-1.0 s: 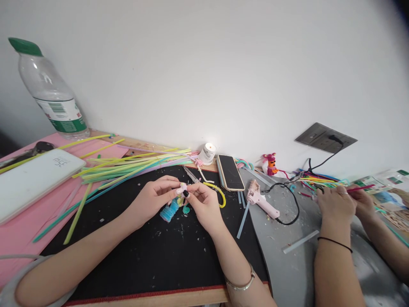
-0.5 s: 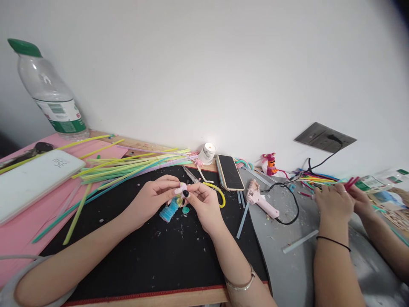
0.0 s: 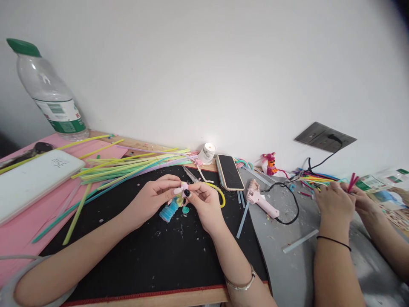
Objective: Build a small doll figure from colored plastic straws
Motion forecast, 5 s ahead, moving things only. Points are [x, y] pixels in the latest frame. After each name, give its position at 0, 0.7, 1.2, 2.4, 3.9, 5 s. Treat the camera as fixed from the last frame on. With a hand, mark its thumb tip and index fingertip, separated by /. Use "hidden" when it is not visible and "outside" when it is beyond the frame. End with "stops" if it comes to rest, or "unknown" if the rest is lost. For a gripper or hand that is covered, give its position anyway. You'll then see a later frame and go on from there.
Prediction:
left hand: [182, 189]/[188, 186] [181, 189]/[187, 188] [182, 189]/[186, 189] [181, 189]/[186, 190] [182, 189]/[185, 183] [182, 189]/[180, 188]

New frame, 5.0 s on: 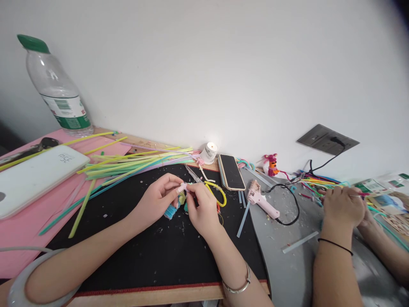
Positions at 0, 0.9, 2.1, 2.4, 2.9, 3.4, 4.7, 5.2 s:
small curled pale pink pipe-cleaner piece: [183, 187] [183, 187] [183, 187] [183, 187] [184, 185] [182, 187] [192, 182] [189, 185]
left hand: [185, 187]/[183, 186] [185, 188]/[182, 187] [185, 188]/[180, 191] [185, 187]/[178, 191] [181, 183]/[183, 186] [183, 186]/[180, 190] [174, 175]/[170, 191] [184, 191]/[186, 186]
right hand: [190, 194]/[183, 191] [190, 194]/[182, 191] [190, 194]/[182, 190] [185, 193]/[181, 187] [195, 188]/[187, 181] [188, 195]/[183, 193] [197, 185]/[193, 181] [195, 187]/[192, 184]

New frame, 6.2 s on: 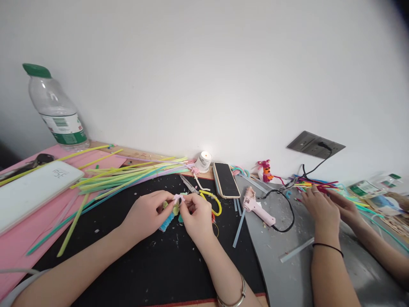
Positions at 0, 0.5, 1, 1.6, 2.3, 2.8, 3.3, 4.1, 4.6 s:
pastel pipe-cleaner doll with blue base: [171, 215] [172, 212] [177, 209] [177, 207] stops
small curled pale pink pipe-cleaner piece: [178, 199] [184, 192] [189, 189] [192, 188] [194, 190] [190, 190] [185, 192] [186, 196] [186, 195]
left hand: [174, 201]/[173, 206] [174, 200]/[178, 190] [181, 204]/[182, 194] [180, 206]/[182, 191] [180, 210]/[186, 190] [181, 211]/[187, 191] [182, 207]/[187, 189] [179, 207]/[186, 194] [180, 206]/[184, 193]
right hand: [183, 202]/[179, 203] [190, 196]/[188, 197] [195, 192]/[191, 188] [197, 191]/[195, 187] [200, 188]/[198, 189] [196, 189]/[194, 195] [191, 194]/[190, 194] [188, 199]/[188, 202] [187, 198]/[186, 201]

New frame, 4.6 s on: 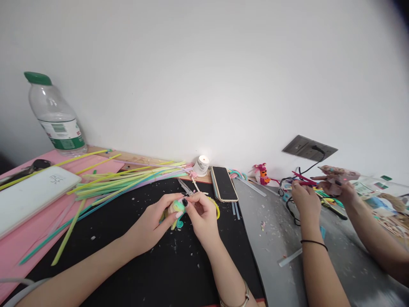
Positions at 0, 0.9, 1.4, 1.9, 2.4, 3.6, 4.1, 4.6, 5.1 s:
pastel pipe-cleaner doll with blue base: [176, 210] [175, 208] [175, 209] [173, 207] [174, 209] [157, 190] [157, 190] [158, 188] [164, 194]
small curled pale pink pipe-cleaner piece: [184, 200] [180, 198] [183, 199] [181, 198] [182, 198] [176, 199] [179, 198] [180, 197] [172, 204]
left hand: [178, 210]/[182, 198] [177, 210]/[181, 191] [178, 210]/[181, 195] [176, 207]/[181, 192] [177, 209]/[181, 195] [164, 186]/[165, 186] [163, 185]/[163, 184] [166, 186]/[165, 183] [174, 200]/[170, 190]
right hand: [185, 202]/[184, 205] [187, 201]/[185, 199] [189, 200]/[184, 200] [188, 201]/[186, 199] [188, 199]/[187, 200] [186, 204]/[180, 200] [188, 203]/[183, 198] [189, 203]/[184, 197] [175, 203]/[173, 207]

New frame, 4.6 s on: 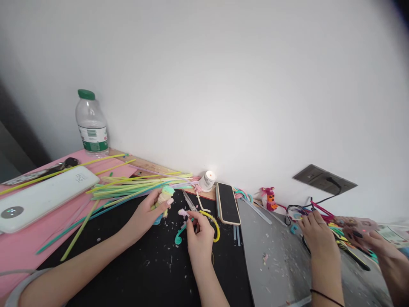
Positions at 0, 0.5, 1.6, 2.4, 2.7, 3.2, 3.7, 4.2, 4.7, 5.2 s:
pastel pipe-cleaner doll with blue base: [164, 200] [168, 207] [172, 219] [168, 206] [171, 204] [165, 201] [168, 202] stops
small curled pale pink pipe-cleaner piece: [183, 212] [175, 219] [182, 221] [180, 218] stops
left hand: [171, 200]/[171, 195] [177, 215]/[174, 204] [185, 224]/[183, 218] [177, 209]/[180, 198] [179, 219]/[176, 221] [173, 204]/[170, 214] [176, 212]/[172, 219] [176, 213]/[172, 223] [175, 216]/[168, 224] [176, 221]/[170, 226]
right hand: [191, 220]/[187, 213] [177, 219]/[175, 223] [187, 220]/[181, 234] [189, 215]/[189, 224] [180, 218]/[184, 230] [179, 219]/[182, 229] [179, 219]/[182, 230] [175, 226]/[178, 234] [194, 213]/[187, 214] [180, 219]/[179, 234]

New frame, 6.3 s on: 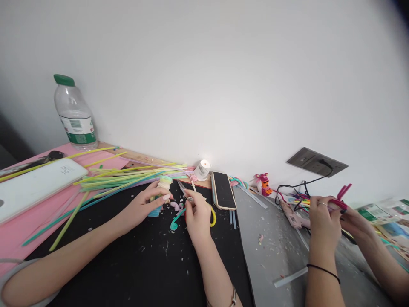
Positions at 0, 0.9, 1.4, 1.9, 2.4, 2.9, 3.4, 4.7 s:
short pink pipe-cleaner scrap: hidden hidden hidden [189, 185] [176, 200] [177, 203] [176, 204] [172, 201]
left hand: [170, 196]/[170, 203] [168, 192]/[170, 180] [168, 192]/[171, 182] [169, 198]/[176, 190] [169, 203]/[177, 201] [170, 205]/[175, 208] [170, 204]/[174, 209] [167, 201]/[172, 203]
right hand: [189, 201]/[183, 196] [204, 192]/[198, 192] [197, 194]/[192, 194] [192, 189]/[188, 186] [179, 202]/[183, 198] [180, 207]/[181, 203] [181, 207]/[177, 206] [200, 202]/[196, 200]

